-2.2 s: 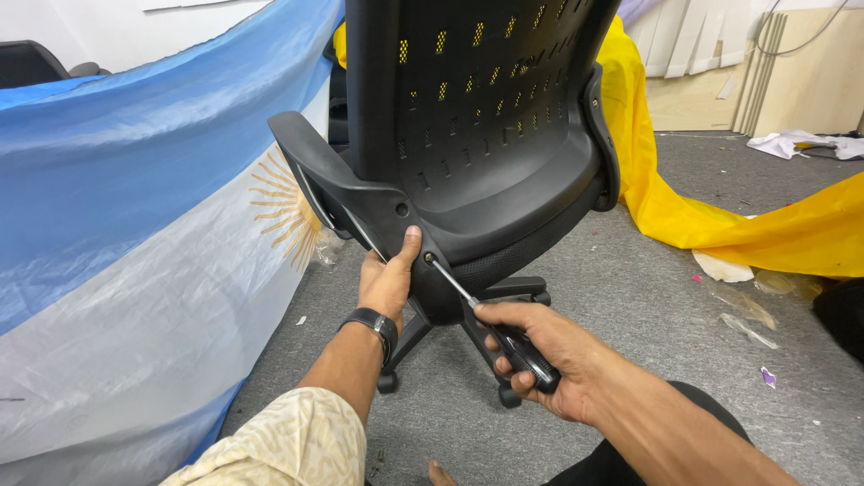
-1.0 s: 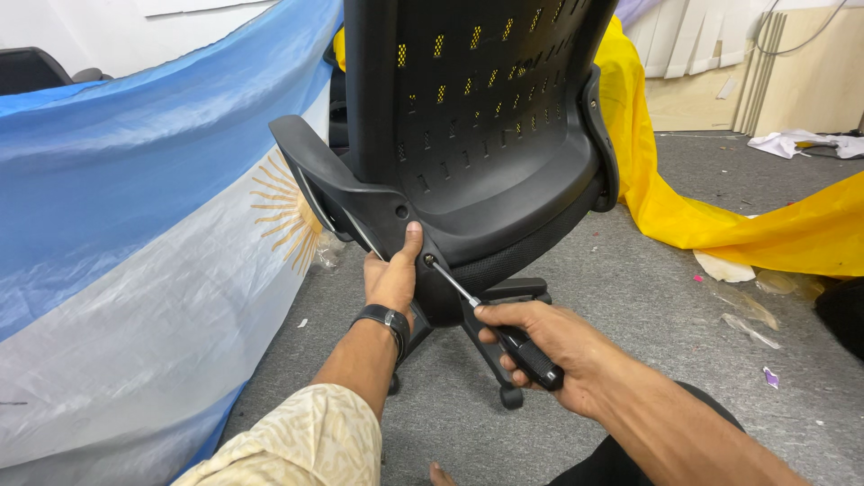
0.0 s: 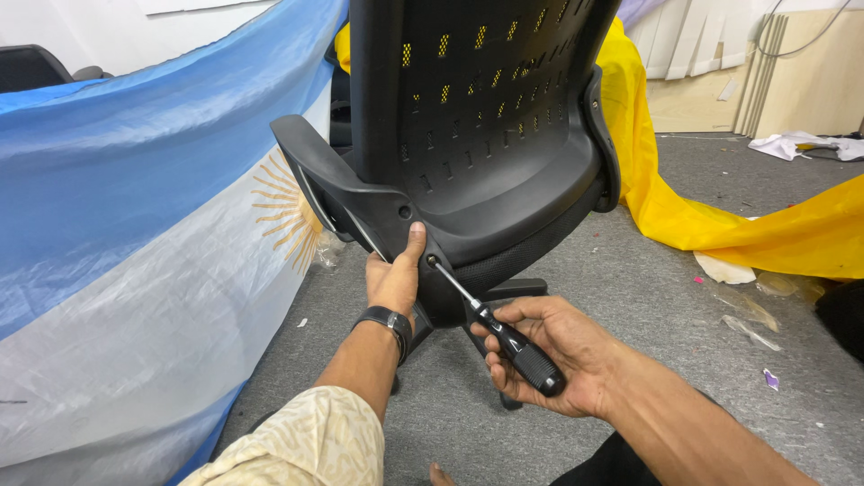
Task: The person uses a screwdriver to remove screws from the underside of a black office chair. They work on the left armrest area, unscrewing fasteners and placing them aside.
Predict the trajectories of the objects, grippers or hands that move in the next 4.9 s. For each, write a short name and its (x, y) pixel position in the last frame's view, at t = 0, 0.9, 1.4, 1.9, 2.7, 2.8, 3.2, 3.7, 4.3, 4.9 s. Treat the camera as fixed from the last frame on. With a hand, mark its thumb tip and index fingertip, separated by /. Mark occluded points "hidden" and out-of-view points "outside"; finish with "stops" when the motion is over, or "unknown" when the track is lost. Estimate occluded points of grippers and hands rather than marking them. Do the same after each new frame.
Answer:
black-handled screwdriver: (502, 333) (508, 330) (501, 330) (503, 333) (506, 329) (504, 330) (510, 327) stops
right hand: (497, 312)/(483, 333) (489, 309)/(496, 330) (501, 308)/(485, 336) (511, 310)/(481, 344) (505, 308)/(487, 335) (507, 309)/(491, 338) (514, 313)/(506, 330) (517, 306)/(492, 334) (519, 312)/(499, 335) (512, 314)/(492, 335)

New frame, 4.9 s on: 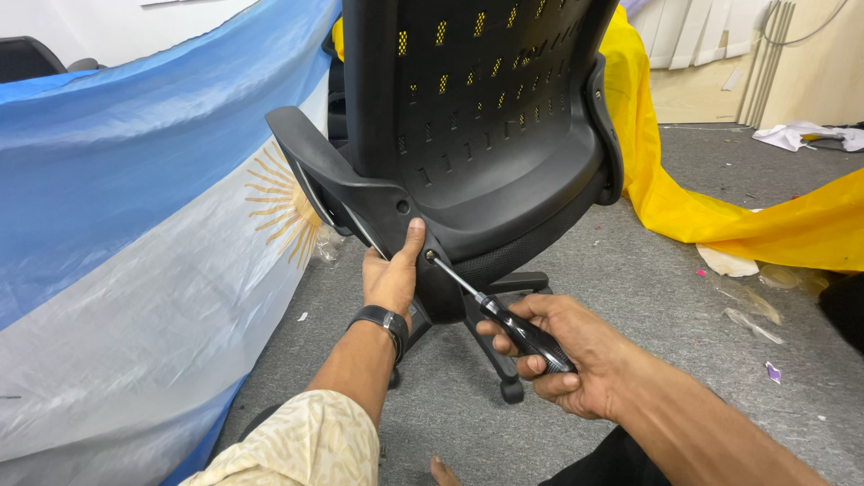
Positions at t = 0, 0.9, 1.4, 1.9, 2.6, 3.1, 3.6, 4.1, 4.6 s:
right hand: (512, 311)/(492, 333) (504, 315)/(501, 329) (510, 306)/(507, 321) (515, 307)/(493, 327) (520, 303)/(488, 329) (514, 291)/(501, 330) (507, 305)/(509, 327) (509, 305)/(487, 329) (524, 300)/(490, 333)

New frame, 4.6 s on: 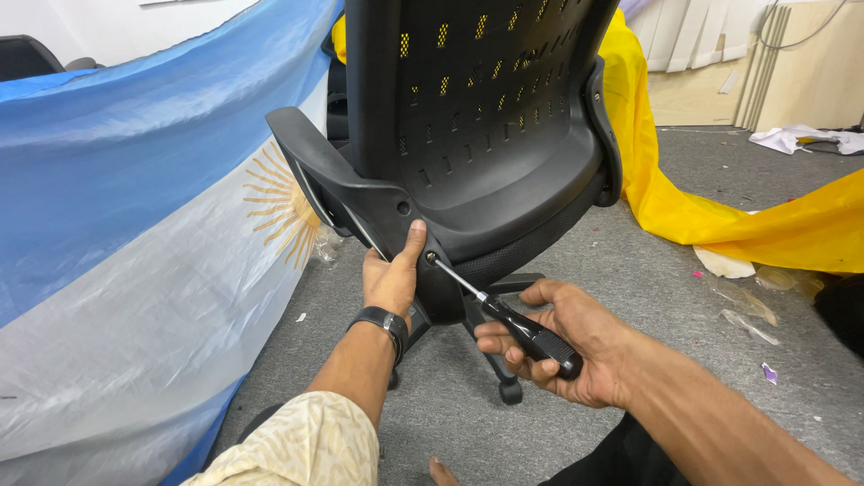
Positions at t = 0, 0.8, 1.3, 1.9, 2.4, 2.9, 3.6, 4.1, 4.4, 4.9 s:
left hand: (420, 224)/(403, 237) (404, 264)/(381, 263) (422, 262)/(388, 246) (425, 270)/(421, 258) (421, 279)/(423, 256) (424, 283)/(420, 260) (418, 279)/(421, 260) (422, 276)/(424, 261) (418, 277)/(424, 258) (410, 276)/(424, 259)
right hand: (523, 300)/(489, 333) (512, 304)/(502, 326) (502, 312)/(498, 338) (495, 324)/(500, 343) (515, 311)/(506, 333) (511, 303)/(496, 332) (507, 312)/(498, 331) (514, 309)/(492, 337) (509, 306)/(506, 325) (512, 311)/(504, 332)

